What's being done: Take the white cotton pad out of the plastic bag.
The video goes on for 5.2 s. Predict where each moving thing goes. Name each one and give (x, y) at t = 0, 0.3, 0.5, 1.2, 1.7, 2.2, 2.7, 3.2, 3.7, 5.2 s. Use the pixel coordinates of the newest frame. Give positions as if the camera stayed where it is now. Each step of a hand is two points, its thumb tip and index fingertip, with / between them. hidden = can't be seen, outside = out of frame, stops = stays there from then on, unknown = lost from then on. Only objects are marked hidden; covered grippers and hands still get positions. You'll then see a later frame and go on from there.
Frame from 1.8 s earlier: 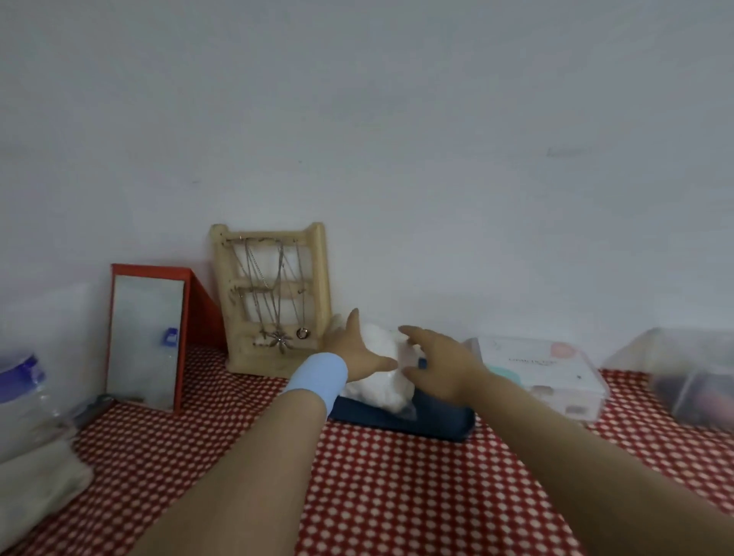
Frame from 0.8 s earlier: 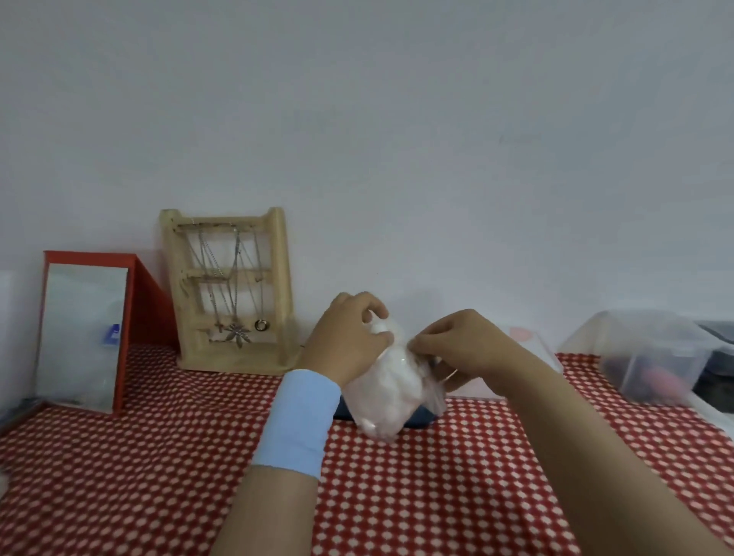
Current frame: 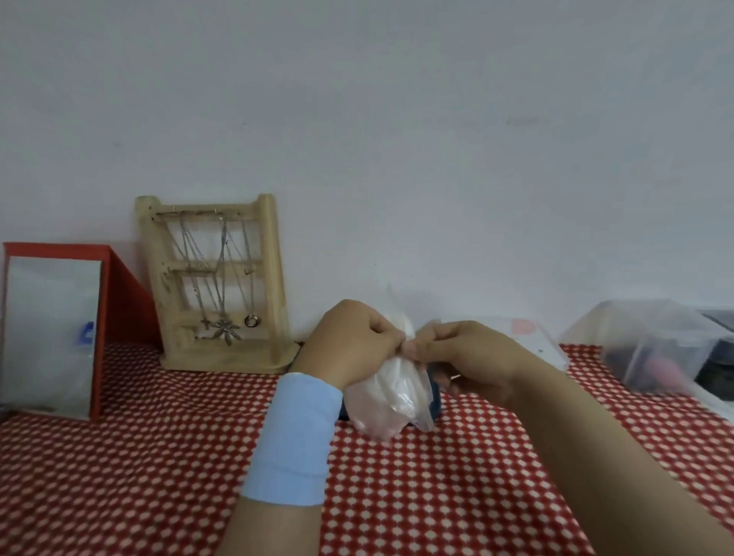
clear plastic bag: (391, 384) (386, 385) (389, 380) (412, 368) (427, 388) (441, 421) (408, 414) (398, 420) (418, 437) (416, 437)
bunch of white cotton pads: (389, 387) (383, 386) (388, 384) (419, 366) (433, 384) (464, 410) (551, 428) (634, 512) outside (661, 528)
left hand: (397, 331)/(390, 351) (388, 327)/(373, 352) (367, 332)/(357, 339) (425, 330)/(418, 296) (440, 394)/(442, 307) (469, 419)/(460, 346) (414, 451)/(414, 353) (487, 424)/(486, 361) (458, 426)/(458, 360) (422, 362)/(409, 326)
right hand: (400, 354)/(412, 366) (403, 342)/(407, 359) (422, 335)/(415, 347) (465, 335)/(438, 316) (433, 335)/(481, 359) (477, 401)/(461, 384) (530, 414)/(525, 362) (519, 427)/(493, 378) (572, 490)/(517, 452) (488, 385)/(454, 341)

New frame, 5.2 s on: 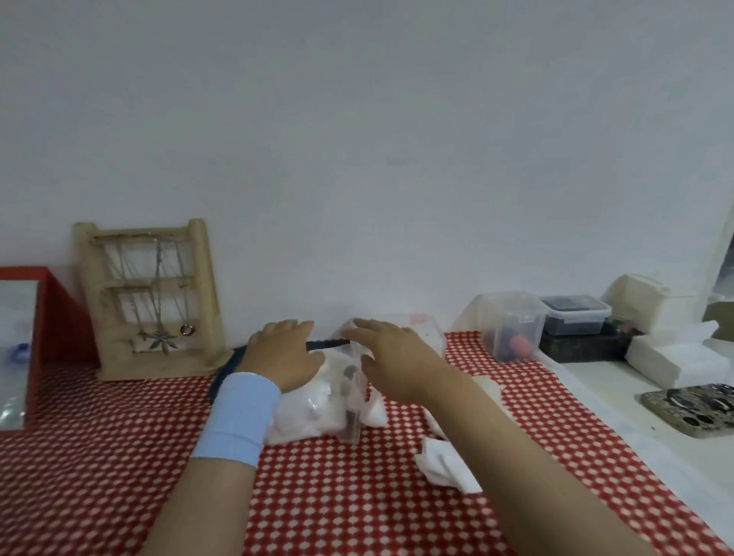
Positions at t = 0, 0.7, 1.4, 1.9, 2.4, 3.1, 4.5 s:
clear plastic bag: (312, 401) (289, 386) (265, 397) (268, 391) (262, 403) (299, 442) (299, 442)
bunch of white cotton pads: (459, 447) (459, 447) (459, 447) (459, 447) (459, 447) (441, 442) (434, 428)
left hand: (320, 346)/(313, 321) (275, 341)/(301, 335) (297, 367)/(301, 348) (282, 415)/(302, 331) (300, 435)/(320, 350) (389, 386)/(398, 338) (365, 333)/(371, 299)
right hand: (364, 356)/(342, 327) (320, 367)/(322, 356) (310, 418)/(309, 373) (303, 378)/(300, 361) (313, 403)/(319, 388) (432, 422)/(385, 375) (390, 355)/(384, 335)

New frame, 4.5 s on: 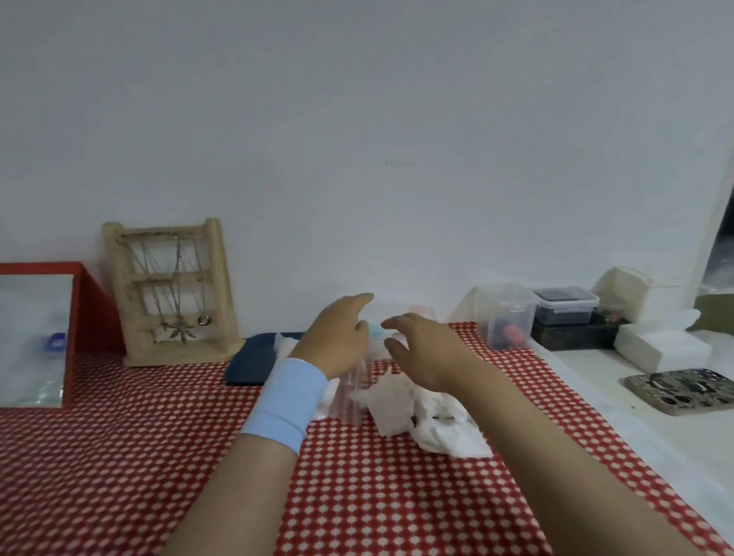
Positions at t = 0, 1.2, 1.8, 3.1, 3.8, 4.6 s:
clear plastic bag: (323, 387) (307, 348) (301, 371) (307, 374) (272, 376) (312, 370)
bunch of white cotton pads: (430, 415) (430, 415) (430, 415) (430, 415) (430, 415) (400, 402)
left hand: (365, 317)/(371, 288) (318, 321)/(318, 327) (320, 340)/(320, 338) (301, 338)/(312, 346) (300, 360)/(285, 322) (327, 412)/(314, 319)
right hand: (387, 337)/(382, 320) (334, 320)/(334, 307) (327, 346)/(332, 346) (325, 350)/(321, 338) (302, 373)/(283, 350) (393, 365)/(380, 335)

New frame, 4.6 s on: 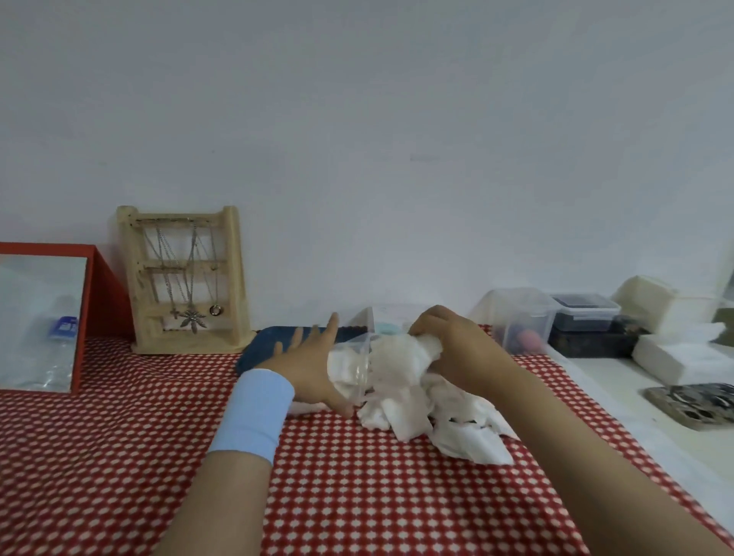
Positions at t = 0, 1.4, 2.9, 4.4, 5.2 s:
clear plastic bag: (339, 369) (340, 378) (340, 347) (346, 304) (334, 307)
bunch of white cotton pads: (430, 407) (460, 417) (427, 411) stops
left hand: (352, 412)/(339, 315) (477, 378)/(455, 335) (317, 332)/(321, 302) (319, 285)/(306, 259) (306, 285)/(299, 280)
right hand: (420, 368)/(408, 336) (475, 368)/(474, 340) (367, 316)/(366, 322) (352, 294)/(386, 241) (344, 302)/(397, 252)

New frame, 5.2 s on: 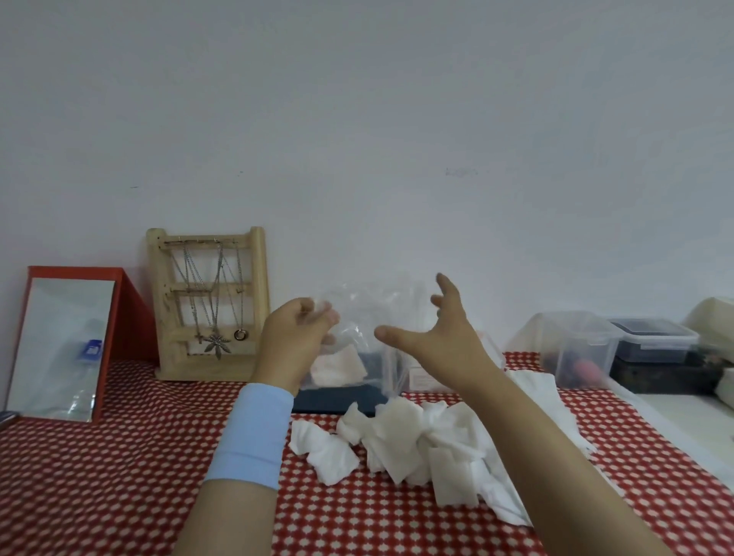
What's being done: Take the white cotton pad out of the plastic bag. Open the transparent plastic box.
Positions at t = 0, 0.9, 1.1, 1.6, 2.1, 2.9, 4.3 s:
clear plastic bag: (365, 335) (366, 347) (368, 350) (488, 314) (528, 362) (556, 353) (556, 353)
left hand: (334, 310)/(326, 304) (344, 304)/(338, 294) (358, 299)/(354, 294) (467, 303)/(474, 268) (500, 352)/(504, 337) (441, 371)/(436, 334) (415, 367)/(431, 332)
right hand: (377, 330)/(434, 273) (411, 320)/(415, 284) (369, 362)/(372, 304) (505, 294)/(491, 263) (538, 344)/(521, 325) (451, 373)/(458, 348) (468, 370)/(448, 320)

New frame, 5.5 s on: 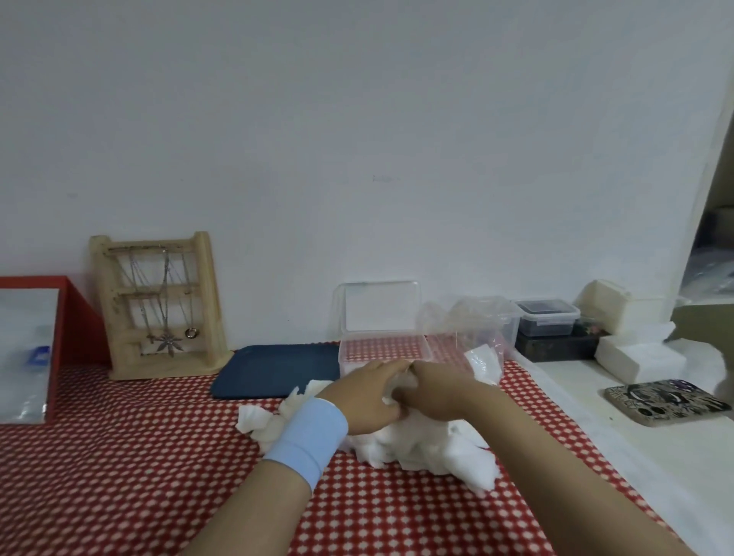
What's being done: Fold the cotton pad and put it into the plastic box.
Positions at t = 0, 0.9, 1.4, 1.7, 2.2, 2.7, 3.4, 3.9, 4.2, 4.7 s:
bunch of white cotton pads: (401, 433) (341, 442) (371, 445) (343, 437) (373, 435) (358, 442) stops
single white cotton pad: hidden hidden hidden hidden hidden (367, 377) (347, 349) (339, 355) (337, 344) (338, 342)
left hand: (405, 405)/(413, 357) (276, 405)/(298, 390) (351, 418)/(361, 397) (285, 388)/(303, 394) (343, 386)/(351, 355) (365, 398)/(368, 355) (338, 342)/(338, 332) (333, 335)/(337, 344) (334, 349)/(333, 338) (331, 330)/(332, 331)
right hand: (399, 392)/(407, 381) (310, 409)/(301, 392) (371, 419)/(369, 396) (310, 410)/(324, 413) (407, 364)/(393, 359) (380, 383)/(370, 365) (355, 333)/(350, 338) (340, 349)/(343, 352) (343, 336)/(343, 345) (341, 330)/(340, 340)

